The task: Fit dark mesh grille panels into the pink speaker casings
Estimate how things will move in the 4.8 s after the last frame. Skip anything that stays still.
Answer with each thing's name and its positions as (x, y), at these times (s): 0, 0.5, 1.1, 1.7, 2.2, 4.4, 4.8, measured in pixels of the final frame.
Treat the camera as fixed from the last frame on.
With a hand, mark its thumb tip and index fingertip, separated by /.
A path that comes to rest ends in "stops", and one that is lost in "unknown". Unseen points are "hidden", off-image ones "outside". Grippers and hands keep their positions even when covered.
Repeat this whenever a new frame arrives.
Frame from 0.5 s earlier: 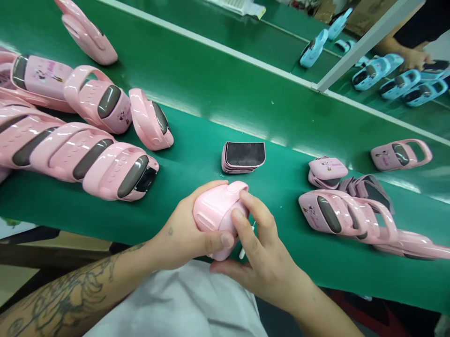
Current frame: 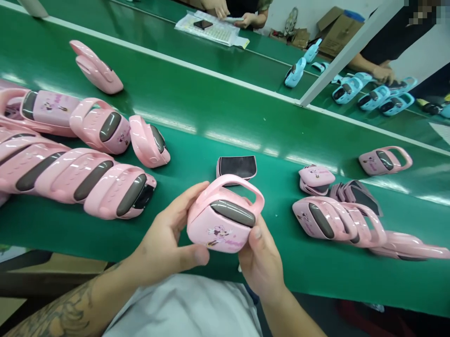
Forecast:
pink speaker casing with handle: (224, 217) (227, 223) (229, 209) (227, 215) (212, 213) (288, 132) (288, 132)
pink speaker casing with handle: (98, 68) (98, 68) (98, 68) (98, 68) (98, 68) hidden (154, 87)
left hand: (212, 253)/(210, 184) (218, 240)/(219, 197) (188, 195)/(222, 192) (171, 215)/(228, 200) (179, 175)/(212, 190) unknown
right hand: (250, 229)/(235, 199) (235, 249)/(232, 213) (289, 219)/(244, 194) (301, 236)/(246, 199) (291, 239)/(231, 204) (250, 158)/(252, 163) (259, 157)/(259, 161)

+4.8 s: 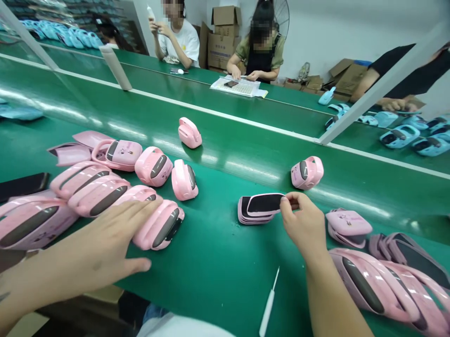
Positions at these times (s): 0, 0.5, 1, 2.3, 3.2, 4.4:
pink speaker casing with handle: (160, 225) (172, 237) (219, 248) (236, 265) (233, 274) (238, 268)
pink-edged dark mesh grille panel: (266, 203) (260, 234) (241, 242) (252, 277) (246, 286) (250, 281)
left hand: (156, 248)/(166, 216) (171, 258)/(179, 211) (230, 265)/(214, 215) (249, 284)/(239, 226) (246, 290)/(236, 235) (258, 279)/(244, 239)
right hand: (282, 198)/(282, 202) (282, 227)/(283, 237) (244, 267)/(252, 248) (228, 325)/(272, 249) (229, 314)/(256, 248) (229, 316)/(254, 239)

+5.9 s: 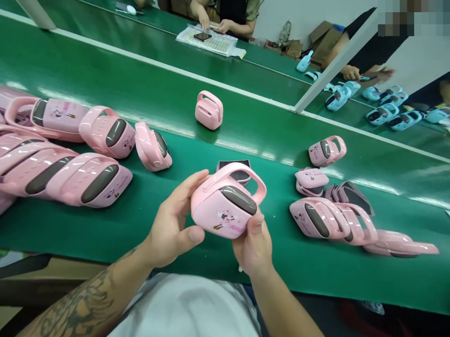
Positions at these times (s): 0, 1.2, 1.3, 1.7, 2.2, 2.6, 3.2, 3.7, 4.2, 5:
pink speaker casing with handle: (225, 201) (233, 215) (235, 217) (238, 212) (232, 195) (239, 182) (266, 196) (216, 247) (203, 248) (185, 222)
pink-edged dark mesh grille panel: (222, 218) (228, 237) (229, 239) (234, 232) (227, 215) (234, 200) (268, 213) (216, 264) (200, 249) (177, 228)
left hand: (208, 232)/(209, 172) (221, 231)/(220, 186) (221, 233)/(220, 187) (225, 233)/(220, 187) (176, 150)/(221, 170) (176, 144)/(225, 165) (279, 238)/(258, 169) (219, 285)/(226, 222) (206, 285)/(210, 222) (156, 207)/(184, 201)
right hand: (257, 210)/(233, 190) (252, 228)/(252, 200) (254, 230)/(255, 200) (289, 217)/(250, 194) (286, 209)/(251, 175) (304, 185)/(255, 168) (296, 179)/(253, 164) (214, 267)/(213, 219) (199, 269)/(199, 224) (201, 257)/(222, 213)

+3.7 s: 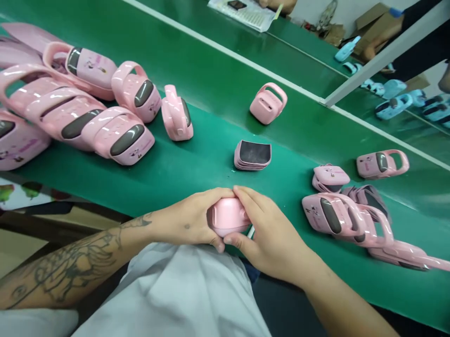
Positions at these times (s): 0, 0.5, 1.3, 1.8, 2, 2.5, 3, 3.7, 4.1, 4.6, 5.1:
pink speaker casing with handle: (231, 216) (203, 215) (169, 181) hidden hidden hidden hidden hidden (430, 100) (367, 124) (434, 111)
pink speaker casing with handle: (268, 104) (268, 104) (268, 104) (268, 104) (268, 104) (268, 104) (268, 104) (268, 104) (310, 109) (305, 104) (211, 132)
pink-edged dark mesh grille panel: (229, 231) (215, 215) (194, 193) (192, 202) (197, 221) (232, 217) (266, 195) (345, 135) (366, 119) hidden hidden
left hand: (230, 249)/(242, 196) (217, 247)/(226, 194) (178, 168)/(203, 170) (179, 184)/(213, 188) (178, 193)/(212, 189) (234, 183)/(254, 180) (263, 138)/(274, 147) (298, 91)/(338, 149) (327, 88)/(321, 81) (324, 78)/(316, 76) (242, 79)/(234, 100)
right hand: (227, 233)/(231, 191) (212, 233)/(216, 193) (217, 221)/(238, 188) (197, 239)/(227, 197) (234, 265)/(238, 210) (247, 233)/(285, 214) (266, 212)/(312, 176) (295, 219)/(432, 215) (389, 108)/(394, 112) (347, 126)/(353, 126) (262, 141)/(266, 140)

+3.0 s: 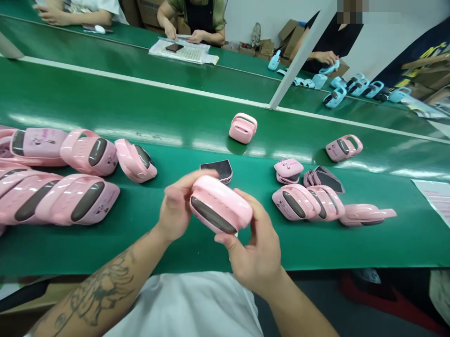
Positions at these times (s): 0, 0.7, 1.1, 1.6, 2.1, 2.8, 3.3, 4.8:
pink speaker casing with handle: (219, 206) hidden (312, 109) (291, 127) (302, 130) stops
pink speaker casing with handle: (243, 128) (243, 128) (254, 123) (250, 118) (172, 167) (179, 182) (198, 174) (206, 180)
pink-edged dark mesh grille panel: (209, 223) (274, 144) (292, 124) hidden hidden hidden hidden hidden
pink-edged dark mesh grille panel: (217, 169) (217, 169) (217, 169) (217, 169) (215, 170) (223, 160) (222, 161) (218, 181)
left hand: (180, 189)/(215, 176) (173, 168)/(238, 177) (254, 110)/(249, 105) (252, 101)/(248, 99) (176, 131)/(177, 145) (180, 144)/(182, 155) (209, 135)/(211, 146) (214, 182)/(216, 163)
right hand: (219, 233)/(240, 195) (226, 238)/(265, 222) (301, 113)/(307, 114) (285, 129)/(291, 127) (222, 161)/(226, 159) (234, 147)/(225, 153) (229, 162)/(213, 148) (206, 206)/(220, 154)

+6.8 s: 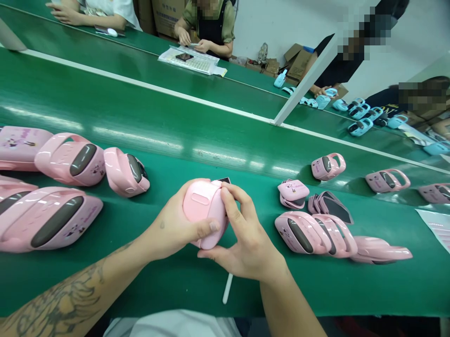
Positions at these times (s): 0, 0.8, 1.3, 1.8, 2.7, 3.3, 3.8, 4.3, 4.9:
pink speaker casing with handle: (204, 213) (204, 217) (204, 224) (199, 220) (192, 219) (191, 216) (203, 229) (194, 254) (192, 254)
pink-edged dark mesh grille panel: (217, 222) (215, 227) (216, 235) (210, 229) (207, 224) (203, 229) (208, 249) (195, 275) (192, 276)
left hand: (223, 223)/(214, 183) (224, 227)/(210, 184) (226, 229)/(212, 189) (217, 218)/(208, 189) (214, 233)/(196, 183) (220, 234)/(202, 185) (192, 263)/(178, 192) (186, 271)/(187, 228) (180, 273)/(189, 231)
right hand: (198, 251)/(223, 189) (201, 247)/(225, 204) (201, 252)/(226, 210) (189, 260)/(215, 194) (189, 254)/(210, 193) (182, 270)/(211, 206) (253, 221)/(234, 188) (200, 289)/(215, 232) (199, 286)/(208, 231)

